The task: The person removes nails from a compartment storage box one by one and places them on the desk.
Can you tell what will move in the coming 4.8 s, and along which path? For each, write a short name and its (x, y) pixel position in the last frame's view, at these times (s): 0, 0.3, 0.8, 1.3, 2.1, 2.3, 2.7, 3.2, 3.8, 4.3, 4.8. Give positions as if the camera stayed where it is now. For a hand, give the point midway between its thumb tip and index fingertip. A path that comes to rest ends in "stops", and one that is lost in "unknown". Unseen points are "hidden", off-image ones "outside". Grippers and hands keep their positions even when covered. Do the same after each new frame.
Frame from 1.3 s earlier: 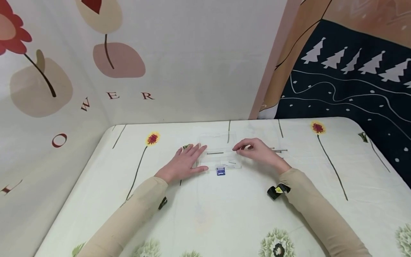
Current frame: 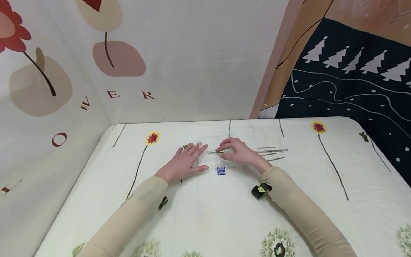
long steel nail: (215, 153) (215, 153) (215, 153) hidden hidden hidden (208, 157) hidden hidden hidden (209, 156)
right hand: (214, 154) (211, 156) (210, 157) (210, 158) (208, 157) (207, 161) (205, 159) stops

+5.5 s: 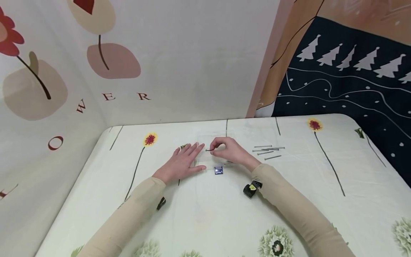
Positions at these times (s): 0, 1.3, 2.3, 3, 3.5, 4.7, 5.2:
long steel nail: (213, 150) (246, 146) (272, 151) (273, 153) (273, 153) hidden hidden
right hand: (205, 152) (240, 148) (267, 152) (266, 152) (267, 152) (250, 152) (237, 153)

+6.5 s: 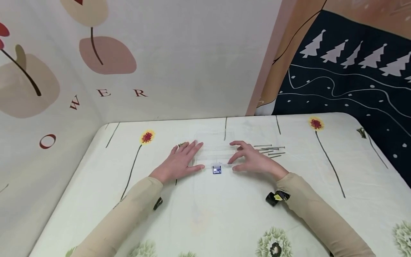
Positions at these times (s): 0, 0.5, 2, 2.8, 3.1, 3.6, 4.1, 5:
small steel nail: (228, 165) (228, 165) (232, 161) (246, 155) (250, 154) (259, 153) (273, 153) (286, 156)
right hand: (226, 167) (226, 169) (227, 163) (241, 155) (246, 154) (258, 153) (271, 155) (282, 157)

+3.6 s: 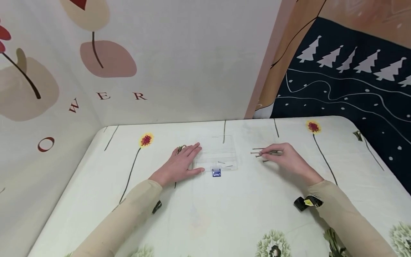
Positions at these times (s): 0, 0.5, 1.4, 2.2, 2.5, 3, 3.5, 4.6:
small steel nail: (258, 156) (272, 155) (284, 159) stops
right hand: (256, 155) (270, 157) (281, 159) (278, 156) (269, 157) (250, 159) (239, 159) (227, 169)

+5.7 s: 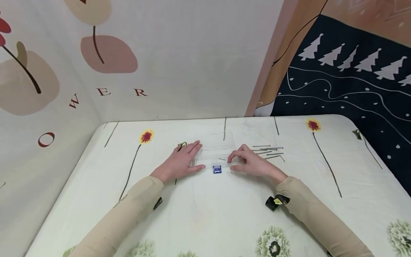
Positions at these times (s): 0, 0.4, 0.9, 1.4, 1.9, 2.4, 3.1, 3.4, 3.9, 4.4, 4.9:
small steel nail: (229, 163) (228, 163) (228, 158) (231, 156) (238, 154) (246, 152) (262, 154) (269, 155) (280, 154) (287, 153) (287, 159)
right hand: (224, 167) (223, 164) (223, 160) (227, 159) (234, 157) (243, 156) (257, 156) (265, 157) (276, 156) (284, 155) (283, 160)

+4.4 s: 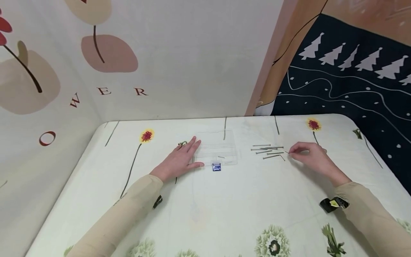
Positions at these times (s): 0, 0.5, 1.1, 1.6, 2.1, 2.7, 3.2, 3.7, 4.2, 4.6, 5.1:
right hand: (285, 154) (283, 159) (282, 156) (270, 157) (254, 157) (241, 157) (232, 158) (228, 165) stops

